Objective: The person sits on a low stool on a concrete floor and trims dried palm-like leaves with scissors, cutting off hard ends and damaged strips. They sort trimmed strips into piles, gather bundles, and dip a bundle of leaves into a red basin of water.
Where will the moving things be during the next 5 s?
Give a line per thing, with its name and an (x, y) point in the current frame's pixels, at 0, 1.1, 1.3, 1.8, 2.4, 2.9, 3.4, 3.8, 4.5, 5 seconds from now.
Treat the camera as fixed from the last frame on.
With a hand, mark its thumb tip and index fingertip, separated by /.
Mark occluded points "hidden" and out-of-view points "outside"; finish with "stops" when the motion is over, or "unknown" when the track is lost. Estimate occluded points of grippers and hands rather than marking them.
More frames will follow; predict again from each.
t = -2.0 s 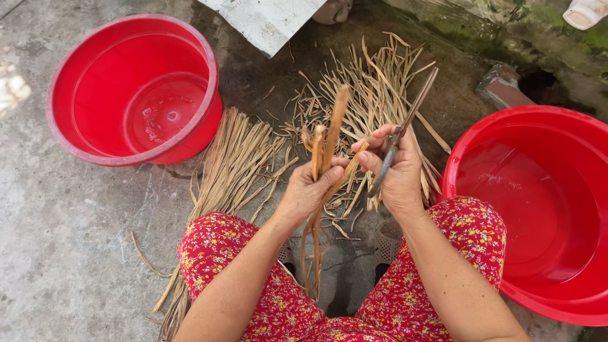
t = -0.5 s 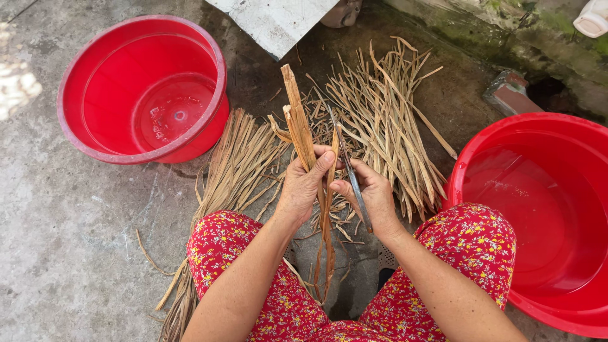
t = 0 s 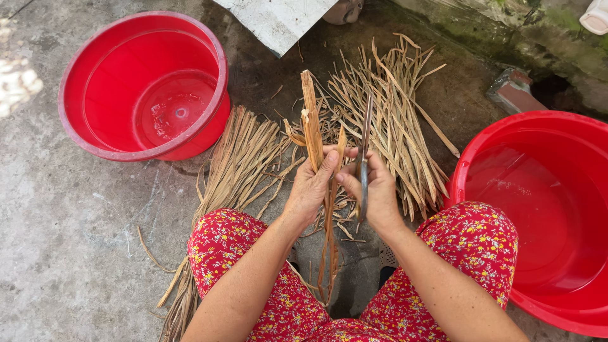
metal scissors: (363, 158) (384, 144) (377, 148) (348, 170) (365, 157) (389, 142) (391, 141) (379, 153) (388, 148) (350, 173)
small bunch of dried leaf strips: (323, 176) (327, 184) (323, 184) (316, 183) (323, 184) (336, 192) (343, 191) (335, 197) (331, 197) (322, 194)
left hand: (332, 154)/(342, 149) (344, 169)/(345, 166) (338, 162)/(338, 159) (328, 157)/(326, 151) (336, 160)/(341, 151) (351, 173)/(356, 174) (346, 170)/(355, 182) (356, 179)/(353, 172) (349, 172)/(353, 168) (330, 157)/(333, 153)
right hand: (338, 174)/(348, 154) (358, 157)/(368, 137) (350, 163)/(366, 134) (326, 188)/(348, 151) (341, 171)/(351, 151) (360, 160)/(377, 136) (359, 161)/(375, 137) (354, 163)/(368, 140) (360, 163)/(373, 136) (326, 191)/(347, 154)

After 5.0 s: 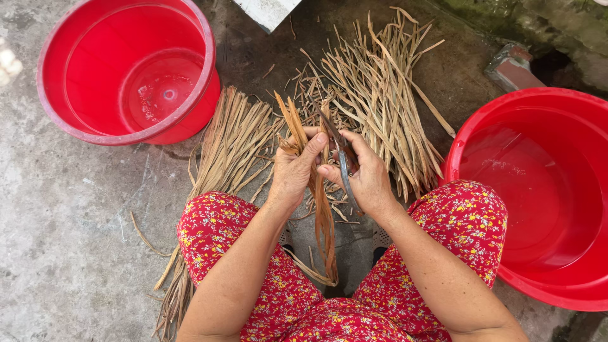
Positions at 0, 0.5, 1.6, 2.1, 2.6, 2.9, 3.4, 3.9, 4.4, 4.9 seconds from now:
metal scissors: (342, 154) (358, 145) (392, 122) (357, 151) (349, 138) (352, 141) (328, 131) (499, 112) (397, 108) (362, 190)
small bunch of dried leaf strips: (313, 176) (316, 175) (308, 180) (297, 177) (293, 176) (301, 174) (324, 153) (450, 105) (386, 137) hidden
left hand: (321, 138)/(325, 134) (318, 135)/(324, 134) (320, 141)/(322, 136) (305, 132)/(307, 129) (303, 133)/(310, 129) (302, 139)/(306, 127) (310, 148)/(304, 128) (306, 136)/(312, 136) (324, 143)/(330, 143) (325, 137)/(331, 134)
right hand: (318, 172)/(339, 134) (331, 159)/(345, 131) (366, 137)/(375, 109) (341, 169)/(342, 139) (340, 167)/(343, 152) (328, 166)/(337, 142) (315, 153)/(331, 128) (440, 111)/(473, 94) (415, 123)/(412, 111) (380, 199)/(378, 192)

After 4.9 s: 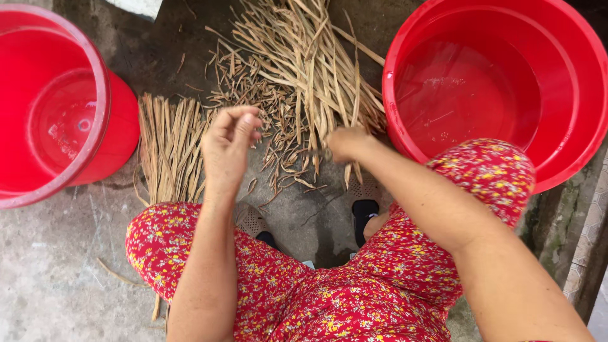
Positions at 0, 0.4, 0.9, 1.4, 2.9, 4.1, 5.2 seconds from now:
metal scissors: (321, 152) (322, 193) (336, 191) hidden hidden (308, 116) (298, 161)
single dried leaf strip: hidden (220, 193) (220, 193) (220, 193) (206, 215) (95, 173) (261, 124)
left hand: (249, 116)/(254, 110) (97, 140)/(103, 133) outside (216, 226)/(214, 223) (209, 223)/(199, 218) (106, 191)/(123, 185) (246, 87)/(258, 81)
right hand: (339, 156)/(336, 149) (332, 190)/(321, 185) (362, 136)/(379, 119) (351, 203)/(350, 191) (344, 204)/(348, 203) (309, 146)/(314, 147) (303, 190)/(303, 179)

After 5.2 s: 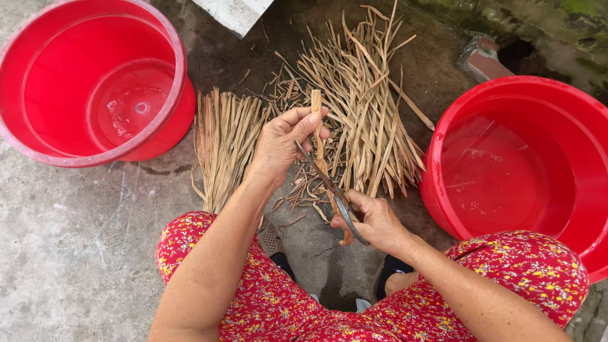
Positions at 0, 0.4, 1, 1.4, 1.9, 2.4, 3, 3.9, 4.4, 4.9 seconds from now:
metal scissors: (334, 193) (358, 167) (356, 160) (357, 160) (355, 161) (352, 165) (389, 118) (342, 190) (363, 162) (325, 204)
single dried leaf strip: (320, 152) (319, 146) (328, 163) (323, 165) (329, 184) (325, 165) (358, 161) (267, 147) (286, 175) (242, 167)
left hand: (315, 117)/(325, 114) (311, 122)/(313, 115) (329, 144)/(324, 136) (321, 141)/(319, 124) (321, 139)/(322, 135) (320, 140)/(322, 136) (337, 147)/(343, 166) (262, 100)/(271, 92) (306, 168)/(317, 165) (255, 154)/(255, 161)
right hand: (336, 222)/(337, 211) (355, 197)/(367, 171) (352, 193)/(371, 165) (351, 194)/(368, 165) (349, 195)/(367, 164) (349, 194)/(359, 186) (361, 162)/(365, 149) (344, 224)/(348, 203) (364, 190)/(362, 174) (333, 216)/(339, 214)

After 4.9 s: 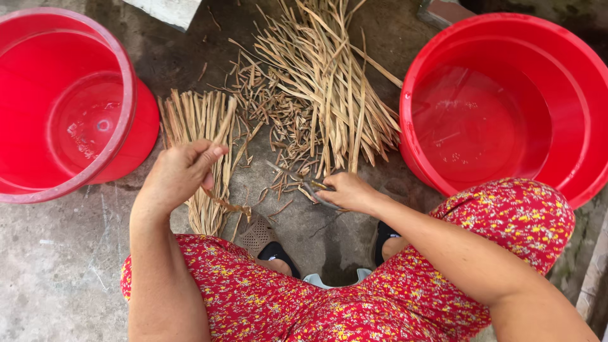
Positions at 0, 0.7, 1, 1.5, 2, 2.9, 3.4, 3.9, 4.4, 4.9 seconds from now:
metal scissors: (309, 185) (327, 218) stops
single dried leaf strip: (211, 166) (297, 136) (300, 80) hidden hidden hidden hidden hidden hidden hidden
large bundle of dried leaves: (328, 81) (328, 81) (328, 81) (329, 86) (326, 87) (301, 110) (301, 122) (316, 130) (301, 132) (288, 141)
left hand: (221, 150)/(224, 157) (302, 130)/(320, 133) outside/(294, 7) (303, 125)/(300, 124) (336, 115)/(308, 119) (310, 125)/(309, 126) (307, 130)/(311, 127) (321, 150)/(323, 143) (307, 158)/(305, 151) (300, 158)/(299, 155)
right hand: (319, 196)/(325, 193) (295, 201)/(300, 162) (338, 136)/(331, 144) (357, 133)/(364, 127) (354, 109)/(376, 98) (297, 153)/(317, 130) (303, 151)/(312, 122) (330, 135)/(329, 133) (310, 134)/(309, 138) (321, 127)/(341, 110)

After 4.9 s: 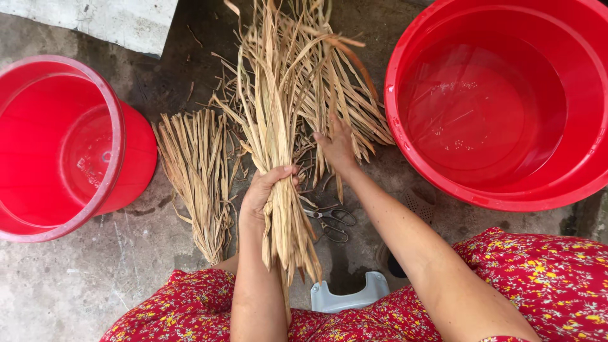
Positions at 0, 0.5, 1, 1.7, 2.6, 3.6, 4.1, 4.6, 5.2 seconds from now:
large bundle of dried leaves: (275, 152) (193, 161) (132, 186) (339, 46) (443, 94) (457, 102) (441, 162) (416, 153) (436, 142)
left hand: (289, 168)/(290, 164) (204, 193)/(220, 153) (165, 219)/(160, 168) (371, 69)/(359, 44) (426, 115)/(409, 116) (439, 146)/(462, 120) (420, 179)/(435, 146) (401, 152)/(402, 126) (398, 151)/(397, 128)
right hand: (311, 131)/(331, 109) (337, 138)/(338, 137) (327, 154)/(323, 148) (374, 32)/(364, 18) (462, 130)/(491, 104) (468, 139)/(475, 143) (484, 178)/(488, 183) (455, 166)/(454, 168) (481, 136)/(481, 144)

